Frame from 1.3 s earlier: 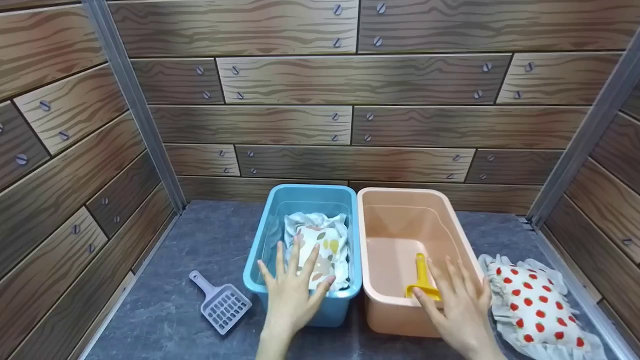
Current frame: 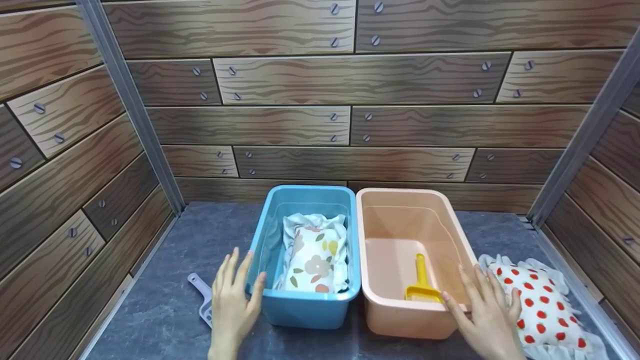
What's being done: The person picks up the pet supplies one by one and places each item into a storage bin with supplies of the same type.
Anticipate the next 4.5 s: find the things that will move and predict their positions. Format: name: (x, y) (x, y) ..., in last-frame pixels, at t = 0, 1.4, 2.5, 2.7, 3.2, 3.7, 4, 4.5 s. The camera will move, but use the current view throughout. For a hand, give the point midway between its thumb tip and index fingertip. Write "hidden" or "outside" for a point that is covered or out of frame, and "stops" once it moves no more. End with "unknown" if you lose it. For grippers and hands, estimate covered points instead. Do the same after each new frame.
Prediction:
lavender slotted litter scoop: (206, 297) (206, 297) (206, 297) (206, 297) (206, 297) (206, 297) (219, 301) (220, 301)

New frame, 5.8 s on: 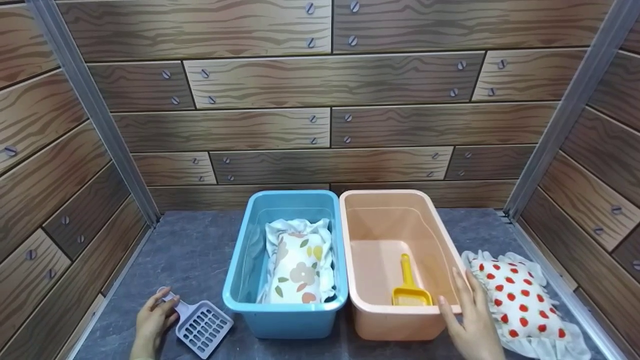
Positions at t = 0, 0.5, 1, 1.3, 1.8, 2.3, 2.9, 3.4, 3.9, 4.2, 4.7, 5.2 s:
lavender slotted litter scoop: (197, 321) (192, 319) (186, 320) (183, 317) (178, 310) (173, 304) (165, 294) (164, 282) (168, 274) (170, 271) (181, 264) (190, 261)
left hand: (190, 294) (185, 293) (182, 293) (177, 290) (171, 283) (159, 283) (149, 276) (145, 268) (147, 260) (148, 256) (160, 245) (169, 240)

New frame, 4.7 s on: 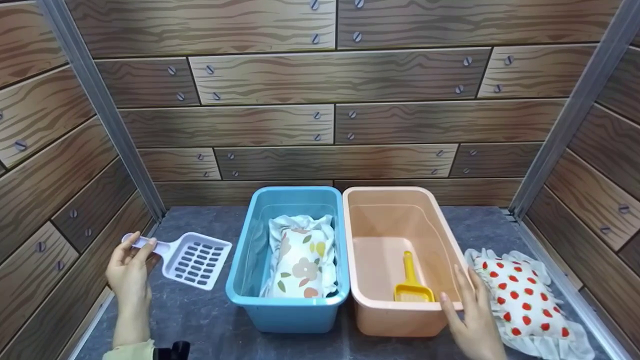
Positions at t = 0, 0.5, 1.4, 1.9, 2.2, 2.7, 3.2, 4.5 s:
lavender slotted litter scoop: (185, 257) (194, 255) (212, 256) (222, 256) (228, 254) (237, 251) (253, 251) (288, 254)
left hand: (165, 238) (174, 234) (193, 229) (203, 226) (208, 224) (218, 221) (235, 219) (270, 218)

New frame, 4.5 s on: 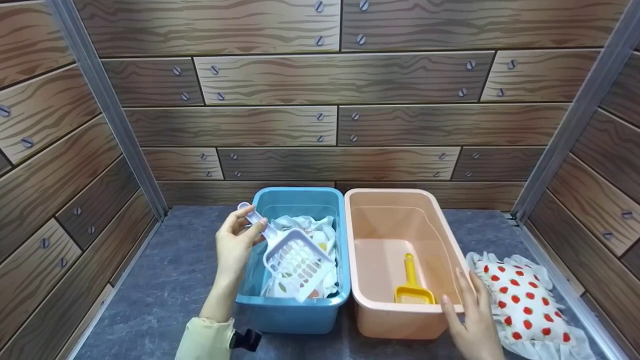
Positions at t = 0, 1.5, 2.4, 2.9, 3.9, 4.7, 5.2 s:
lavender slotted litter scoop: (289, 254) (333, 265) (354, 266) (362, 264) (372, 258) (382, 250) (388, 244)
left hand: (272, 218) (317, 225) (340, 226) (347, 224) (357, 218) (369, 211) (377, 204)

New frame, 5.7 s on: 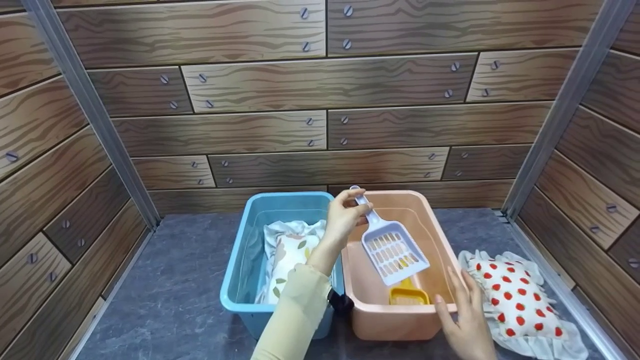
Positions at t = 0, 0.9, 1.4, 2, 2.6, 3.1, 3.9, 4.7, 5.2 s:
lavender slotted litter scoop: (388, 242) (394, 237) (400, 236) (403, 241) (401, 248) (406, 254) (406, 256) (407, 266) (410, 270)
left hand: (377, 203) (388, 199) (394, 198) (401, 204) (402, 212) (407, 217) (408, 221) (417, 230) (420, 233)

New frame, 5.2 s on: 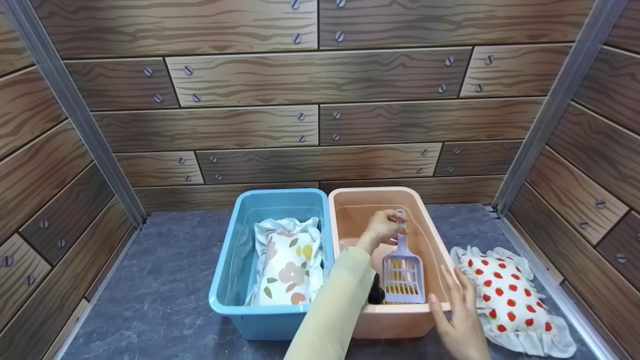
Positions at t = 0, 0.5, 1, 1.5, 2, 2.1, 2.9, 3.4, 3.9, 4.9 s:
lavender slotted litter scoop: (403, 267) (403, 270) (404, 274) (406, 276) (405, 279) (405, 280) (405, 281) (406, 281) (406, 282) (402, 284)
left hand: (413, 230) (413, 234) (416, 238) (415, 242) (414, 246) (415, 248) (416, 244) (417, 243) (416, 244) (407, 247)

